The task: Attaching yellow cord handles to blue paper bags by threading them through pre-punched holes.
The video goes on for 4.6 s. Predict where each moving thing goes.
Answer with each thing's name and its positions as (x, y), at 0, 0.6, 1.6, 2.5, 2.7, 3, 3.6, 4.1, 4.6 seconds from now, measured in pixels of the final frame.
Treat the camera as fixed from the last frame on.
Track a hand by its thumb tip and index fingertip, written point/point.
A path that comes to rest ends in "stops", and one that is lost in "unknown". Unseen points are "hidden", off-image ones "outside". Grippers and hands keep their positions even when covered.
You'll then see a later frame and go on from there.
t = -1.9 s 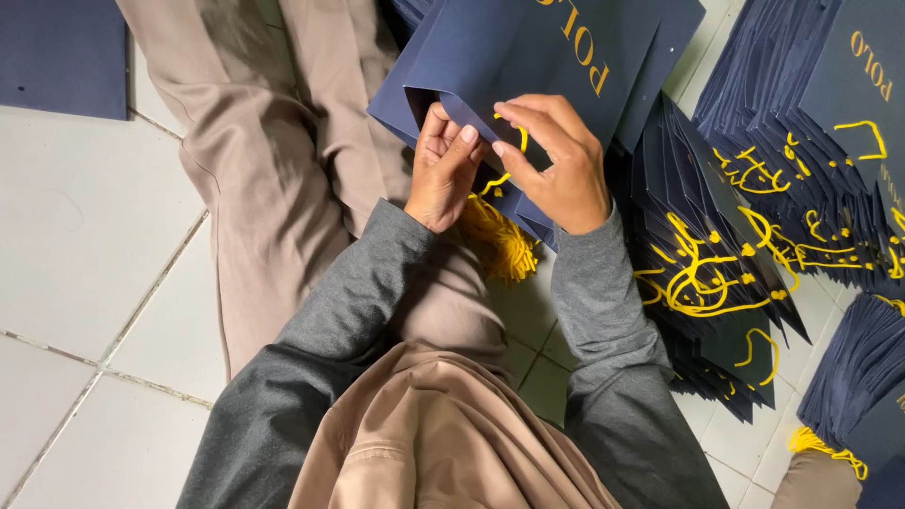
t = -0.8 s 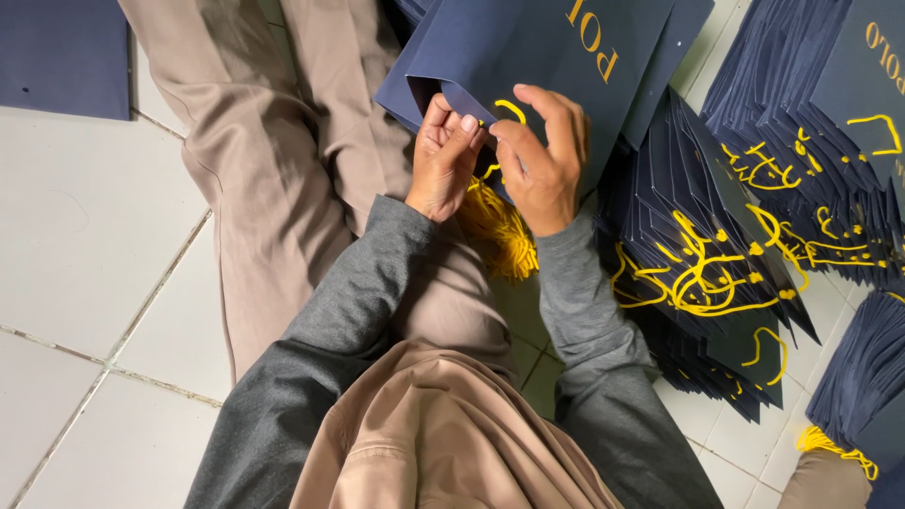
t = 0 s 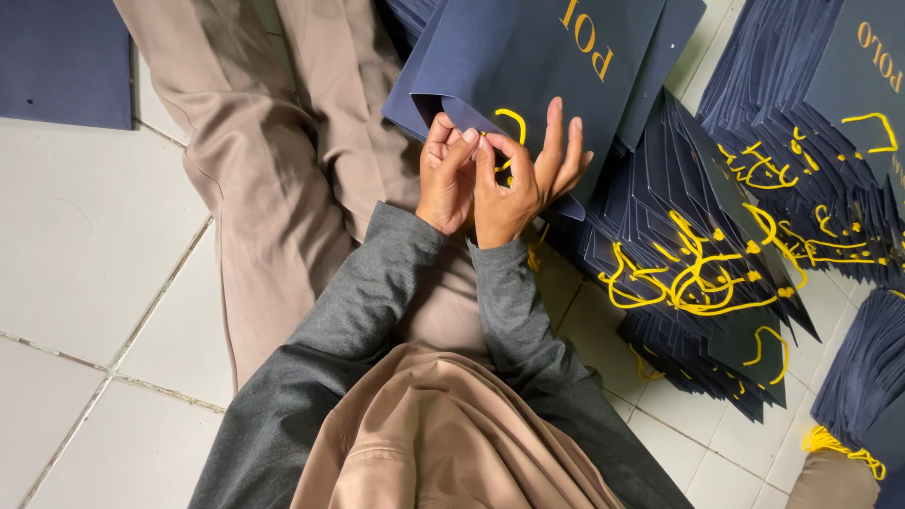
blue POLO paper bag: (537, 71) (541, 69) (527, 76) (512, 92) (512, 94) (501, 88) stops
yellow cord handle: (518, 124) (524, 125) (487, 142) (535, 122) (534, 120) (520, 101) (518, 103) (513, 91) (514, 92)
left hand: (469, 133)/(464, 127) (470, 136)/(465, 130) (453, 125)/(453, 103) (492, 184)/(489, 155) (489, 182)/(488, 148) (481, 176)/(476, 142) (482, 175)/(474, 138) (484, 170)/(475, 130) (473, 156)/(472, 146)
right hand: (482, 128)/(488, 135) (483, 133)/(489, 146) (457, 195)/(470, 169) (607, 141)/(632, 110) (607, 142)/(624, 120) (532, 170)/(544, 134) (518, 169)/(511, 135) (502, 163)/(504, 154) (506, 163)/(502, 136)

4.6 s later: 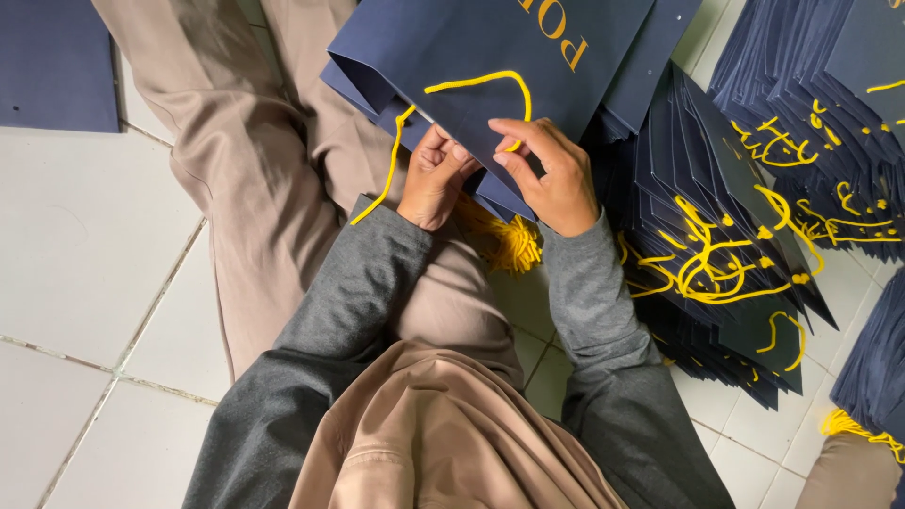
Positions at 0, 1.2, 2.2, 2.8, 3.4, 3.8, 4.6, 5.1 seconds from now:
blue POLO paper bag: (492, 65) (500, 55) (506, 55) (506, 57) (508, 53) (502, 54) (506, 55) (493, 57)
yellow cord handle: (502, 75) (504, 52) (510, 52) (513, 48) (523, 51) (525, 47) (529, 54) (512, 62)
left hand: (465, 144)/(465, 134) (495, 149)/(476, 113) (498, 152)/(489, 109) (510, 152)/(492, 112) (513, 161)/(497, 115) (514, 160)/(501, 119) (520, 165)/(499, 116) (513, 148)/(493, 109)
right hand: (498, 151)/(492, 124) (525, 152)/(520, 142) (532, 142)/(534, 137) (517, 156)/(518, 156) (521, 155)/(523, 160) (522, 153)/(522, 160) (526, 150)/(535, 149) (505, 172)/(506, 171)

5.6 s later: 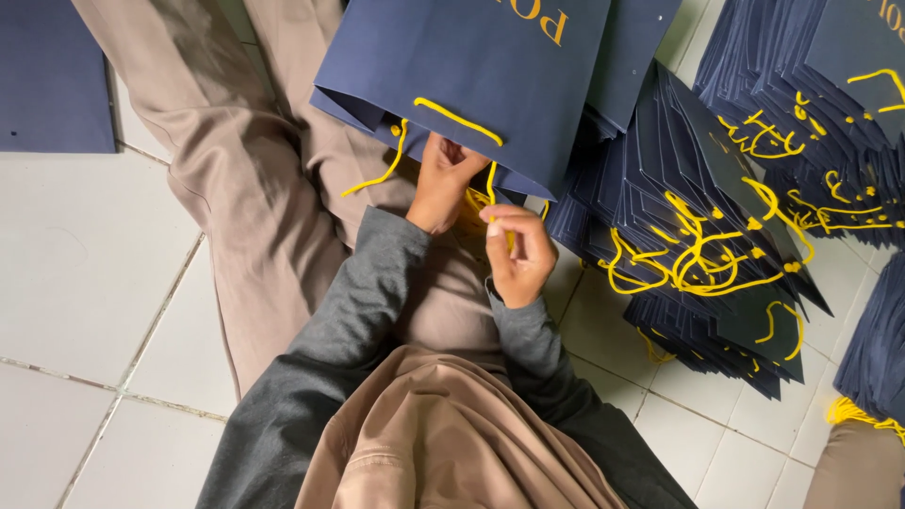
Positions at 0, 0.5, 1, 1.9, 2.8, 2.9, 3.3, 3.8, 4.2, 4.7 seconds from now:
yellow cord handle: (460, 122) (450, 112) (453, 117) (437, 111) (433, 114) (433, 114) (425, 111) (441, 117) (444, 119) (452, 114)
left hand: (487, 158)/(470, 127) (468, 130)/(465, 106) (472, 166)/(476, 157) (446, 160)/(451, 159) (447, 164)/(444, 159) (445, 163)/(444, 159) (437, 157)/(438, 155) (435, 156)/(436, 153) (451, 165)/(447, 159) (463, 175)/(455, 155)
right hand: (493, 222)/(492, 222) (468, 239)/(467, 238) (487, 207)/(485, 203) (463, 148)/(464, 142) (457, 152)/(455, 152) (453, 154)/(452, 153) (454, 164)/(451, 126) (462, 155)/(455, 150) stops

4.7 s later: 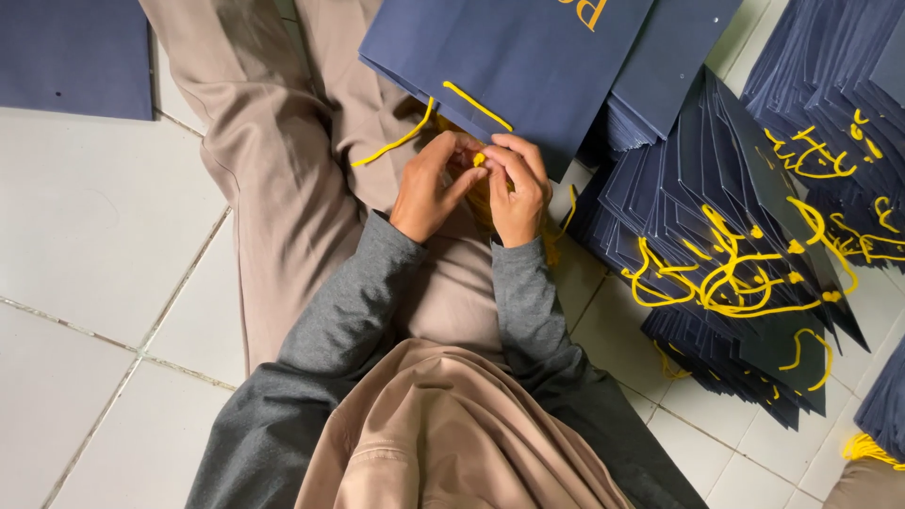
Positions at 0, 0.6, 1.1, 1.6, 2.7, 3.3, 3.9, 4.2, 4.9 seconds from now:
left hand: (484, 170)/(478, 149) (479, 165)/(471, 166) (388, 150)/(380, 122) (430, 144)/(420, 136) (397, 143)/(400, 133) (397, 130)/(398, 130) (409, 139)/(405, 131) (408, 136)/(402, 134) (388, 128)/(384, 131)
right hand: (491, 153)/(483, 148) (489, 151)/(480, 154) (510, 157)/(491, 147) (421, 182)/(428, 162) (418, 130)/(419, 126) (414, 138)/(415, 130) (419, 138)/(420, 133) (416, 140)/(417, 128) (427, 139)/(405, 130)

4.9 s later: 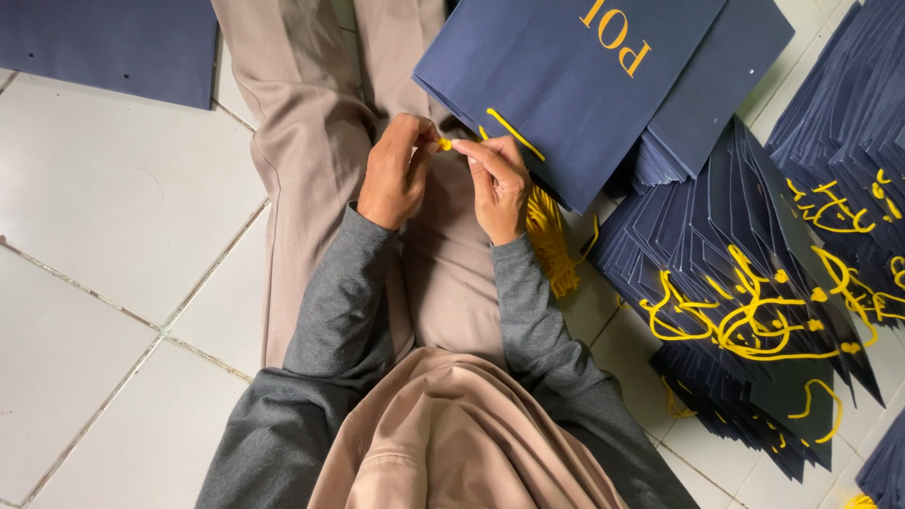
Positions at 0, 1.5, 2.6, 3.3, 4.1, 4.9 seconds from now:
blue POLO paper bag: (568, 71) (576, 62) (555, 66) (545, 69) (752, 245) (780, 261)
yellow cord handle: (515, 134) (493, 127) (590, 97) (564, 92) (805, 242) (877, 300)
left hand: (438, 138)/(435, 140) (462, 153)/(473, 118) (493, 184)/(526, 143) (487, 176)/(510, 192) (623, 201)/(643, 134) (764, 261)/(755, 227)
right hand: (472, 153)/(453, 143) (496, 138)/(500, 135) (623, 115)/(626, 88) (570, 192)/(605, 171) (828, 382)/outside (833, 392)/(850, 386)

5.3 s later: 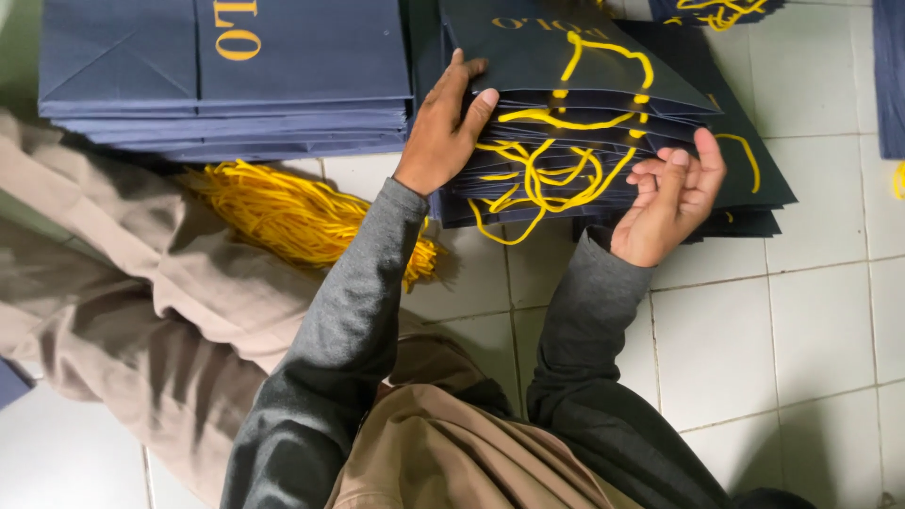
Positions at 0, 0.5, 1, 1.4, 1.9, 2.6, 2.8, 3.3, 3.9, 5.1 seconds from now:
blue POLO paper bag: (566, 54) (591, 36) stops
blue POLO paper bag: (226, 45) (226, 45) (282, 35) (294, 24) (216, 125) (208, 132) stops
yellow cord handle: hidden hidden hidden hidden hidden hidden hidden (318, 217) (120, 209) (306, 221)
left hand: (492, 96)/(483, 68) (234, 154)/(242, 129) (283, 153)/(289, 139) (334, 127)/(323, 121) (106, 174)/(113, 149) (162, 220)/(156, 211) (230, 223)/(222, 200) (303, 216)/(300, 211) (74, 240)/(85, 239) (147, 320)/(147, 308)
right hand: (680, 158)/(702, 134) (506, 196)/(507, 171) (381, 106)/(380, 61) (358, 157)/(342, 117) (351, 189)/(336, 160) (327, 212)/(318, 195) (329, 214)/(326, 204) (334, 222)/(326, 212) (375, 221)/(367, 216) (357, 129)/(343, 104)

